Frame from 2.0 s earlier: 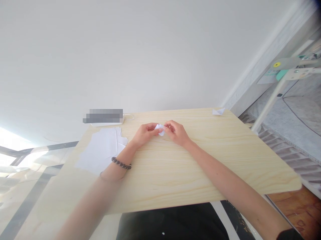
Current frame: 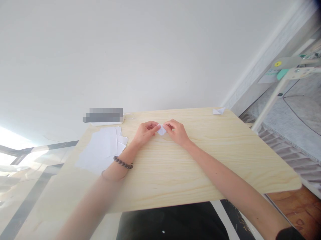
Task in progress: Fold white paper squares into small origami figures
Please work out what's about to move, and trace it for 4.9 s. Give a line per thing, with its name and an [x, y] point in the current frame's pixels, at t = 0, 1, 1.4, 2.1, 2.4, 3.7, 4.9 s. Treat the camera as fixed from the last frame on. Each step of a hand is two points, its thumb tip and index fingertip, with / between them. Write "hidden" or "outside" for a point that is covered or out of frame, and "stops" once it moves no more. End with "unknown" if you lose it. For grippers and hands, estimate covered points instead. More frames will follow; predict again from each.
left hand: [161, 127]/[161, 127] [161, 128]/[161, 129] [162, 130]/[162, 127] [163, 133]/[162, 130] [162, 134]/[161, 130] [163, 134]/[162, 131] [161, 127]/[162, 127]

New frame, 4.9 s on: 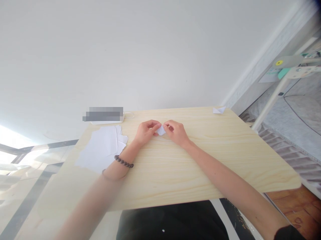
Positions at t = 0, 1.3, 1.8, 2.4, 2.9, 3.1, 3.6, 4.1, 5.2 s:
small white folded paper boat: [161, 131] [162, 125] [161, 125] [163, 125] [162, 124] [162, 124] [163, 127] stops
right hand: [165, 126]/[164, 129] [170, 122]/[168, 121] [168, 130]/[164, 128] [165, 129]/[167, 129] [166, 125]/[167, 125] [166, 126]/[167, 125] [166, 127]/[167, 126] [167, 127]/[164, 124] [165, 129]/[162, 129]

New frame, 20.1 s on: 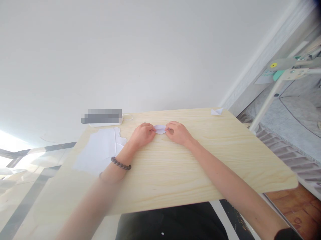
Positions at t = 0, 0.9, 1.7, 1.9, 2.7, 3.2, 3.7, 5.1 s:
small white folded paper boat: [160, 129] [161, 134] [161, 133] [161, 131] [160, 127] [160, 129] [161, 126] [221, 117]
left hand: [153, 132]/[157, 132] [160, 136]/[161, 133] [161, 136]/[161, 132] [160, 134]/[160, 129] [153, 126]/[153, 125] [155, 127]/[155, 126] [153, 125]/[154, 126] [159, 134]/[159, 126]
right hand: [168, 131]/[166, 132] [164, 135]/[162, 133] [164, 135]/[162, 133] [164, 134]/[162, 128] [169, 124]/[168, 124] [169, 126]/[168, 127] [171, 123]/[169, 123] [232, 118]/[233, 116]

